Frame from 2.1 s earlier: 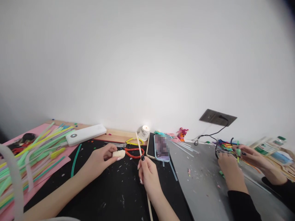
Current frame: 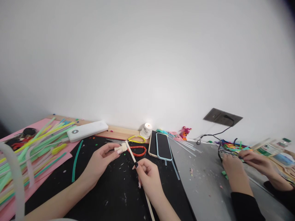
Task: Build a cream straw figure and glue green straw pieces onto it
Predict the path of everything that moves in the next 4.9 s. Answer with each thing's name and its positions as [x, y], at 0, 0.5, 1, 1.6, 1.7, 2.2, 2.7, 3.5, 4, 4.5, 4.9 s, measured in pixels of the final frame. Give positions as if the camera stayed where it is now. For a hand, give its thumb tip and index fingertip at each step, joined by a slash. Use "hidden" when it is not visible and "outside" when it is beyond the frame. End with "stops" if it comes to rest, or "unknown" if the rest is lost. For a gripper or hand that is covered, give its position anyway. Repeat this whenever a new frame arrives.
cream coiled straw figure: [121, 149] [121, 148] [123, 147] [122, 146] [122, 146] [121, 146] [122, 146] [121, 150] [126, 173] [126, 189] [128, 179]
long cream straw: [141, 178] [140, 182] [139, 184] [139, 184] [139, 184] [140, 184] [139, 186] [138, 175] [136, 165] [145, 156] [149, 154]
left hand: [121, 151]/[120, 147] [121, 150]/[121, 143] [120, 148]/[122, 142] [119, 147]/[121, 142] [119, 147]/[121, 142] [116, 145]/[120, 142] [118, 147]/[120, 144] [119, 148]/[121, 147] [126, 164]/[127, 165] [132, 180]/[126, 183] [132, 173]/[127, 172]
right hand: [136, 164]/[135, 171] [134, 169]/[134, 176] [133, 170]/[132, 177] [133, 169]/[132, 176] [133, 168]/[133, 176] [134, 168]/[133, 176] [133, 170]/[132, 177] [135, 170]/[131, 173] [137, 166]/[133, 165] [136, 167]/[140, 164] [136, 167]/[139, 158]

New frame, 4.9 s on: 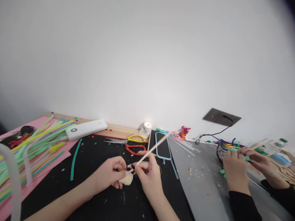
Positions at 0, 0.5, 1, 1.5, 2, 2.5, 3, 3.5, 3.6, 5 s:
cream coiled straw figure: [127, 178] [123, 159] [122, 155] [122, 160] [122, 153] [124, 156] [123, 154] [123, 157] [123, 158] [126, 185]
long cream straw: [148, 153] [152, 185] [130, 190] [136, 187] [136, 179] [141, 162] [140, 173] [134, 163] [135, 163] [137, 166]
left hand: [131, 172]/[126, 171] [124, 155]/[124, 153] [122, 153]/[122, 150] [122, 154]/[125, 154] [121, 151]/[123, 149] [123, 159]/[124, 152] [122, 155]/[121, 152] [123, 155]/[121, 154] [123, 156]/[124, 154] [128, 182]/[126, 182]
right hand: [135, 166]/[139, 157] [131, 171]/[126, 172] [127, 177]/[117, 172] [133, 171]/[128, 173] [133, 169]/[130, 170] [140, 157]/[139, 164] [136, 162]/[134, 169] [138, 167]/[135, 158] [140, 168]/[134, 156] [143, 158]/[141, 165]

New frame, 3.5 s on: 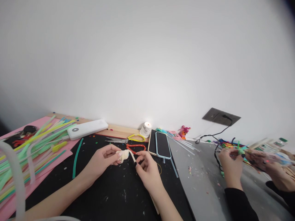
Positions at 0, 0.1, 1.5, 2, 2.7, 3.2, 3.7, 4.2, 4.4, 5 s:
cream coiled straw figure: [124, 155] [124, 157] [127, 183] [127, 164] [126, 160] [122, 197] [127, 166] [128, 164] [127, 168] [127, 186]
long cream straw: [135, 161] [136, 162] [137, 164] [134, 160] [129, 169] [132, 184] [140, 189] [132, 187] [139, 186] [133, 175]
left hand: [124, 154]/[122, 153] [124, 155]/[124, 153] [129, 180]/[127, 180] [128, 164]/[124, 167] [126, 155]/[127, 156] [126, 189]/[125, 190] [128, 164]/[124, 167] [130, 160]/[127, 164] [129, 162]/[126, 166] [129, 183]/[126, 183]
right hand: [139, 166]/[136, 157] [140, 167]/[135, 155] [143, 156]/[141, 164] [139, 159]/[136, 167] [133, 173]/[128, 177] [135, 177]/[142, 183] [129, 179]/[129, 182] [127, 183]/[127, 190] [129, 180]/[131, 186] [134, 168]/[136, 176]

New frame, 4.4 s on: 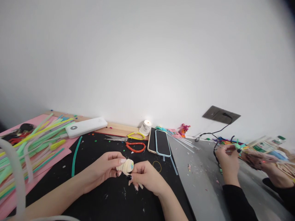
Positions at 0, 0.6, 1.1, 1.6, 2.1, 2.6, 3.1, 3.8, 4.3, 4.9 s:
cream coiled straw figure: [126, 166] [126, 184] [125, 165] [128, 157] [129, 156] [132, 163] [128, 158] [127, 156] [128, 159] [127, 171]
long cream straw: [138, 184] [132, 173] [131, 163] [129, 166] [134, 160] [139, 155] [138, 152] [136, 155] stops
left hand: [128, 160]/[125, 164] [128, 181]/[126, 181] [129, 165]/[130, 162] [129, 156]/[127, 157] [128, 155]/[129, 155] [130, 162]/[130, 163] [127, 159]/[127, 158] [128, 157]/[126, 154] [127, 155]/[127, 155] [126, 163]/[127, 162]
right hand: [129, 177]/[131, 183] [133, 166]/[135, 174] [133, 167]/[134, 174] [131, 166]/[130, 175] [129, 162]/[131, 168] [144, 154]/[144, 164] [144, 156]/[143, 151] [134, 165]/[131, 170] [133, 165]/[131, 172] [135, 164]/[129, 166]

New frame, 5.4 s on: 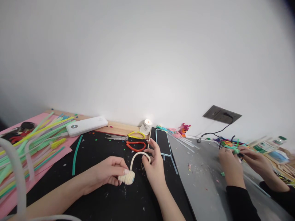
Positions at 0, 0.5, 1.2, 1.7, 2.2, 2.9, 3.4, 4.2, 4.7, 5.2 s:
cream coiled straw figure: [127, 177] [124, 157] [124, 154] [124, 183] [125, 186] [128, 168] [127, 159] [129, 156] stops
long cream straw: [139, 153] [133, 153] [130, 161] [130, 172] [130, 173] [131, 161] hidden hidden hidden hidden
left hand: [130, 170]/[127, 173] [127, 156]/[122, 160] [123, 151]/[124, 151] [128, 175]/[130, 177] [128, 180]/[130, 182] [132, 165]/[130, 165] [128, 156]/[128, 157] [128, 154]/[129, 153] [127, 154]/[130, 151] [127, 153]/[130, 150]
right hand: [144, 158]/[147, 141] [138, 157]/[132, 163] [133, 164]/[128, 172] [132, 172]/[127, 176] [137, 171]/[125, 177] [137, 162]/[132, 163] [135, 164]/[133, 166] [131, 161]/[131, 168] [133, 161]/[133, 169] [134, 160]/[134, 168]

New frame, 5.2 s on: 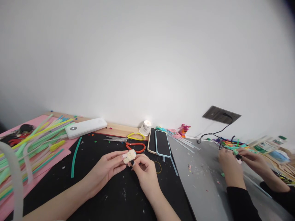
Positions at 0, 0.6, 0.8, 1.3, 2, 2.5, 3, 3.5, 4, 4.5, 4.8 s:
cream coiled straw figure: [130, 157] [130, 156] [130, 156] [129, 157] [128, 157] [129, 157] [129, 160] [135, 158] [131, 164] stops
left hand: [126, 155]/[129, 152] [129, 158]/[131, 153] [129, 158]/[131, 153] [128, 157]/[130, 154] [127, 156]/[128, 155] [127, 155]/[129, 153] [129, 156]/[128, 163] [128, 162]/[130, 152] [129, 167]/[134, 165] stops
right hand: [133, 162]/[133, 170] [134, 162]/[133, 169] [134, 162]/[133, 169] [134, 163]/[133, 171] [133, 163]/[130, 170] [131, 162]/[129, 170] [130, 165]/[131, 151] [137, 155]/[134, 154] [134, 158]/[133, 163] [133, 166]/[132, 156] [134, 168]/[130, 161]

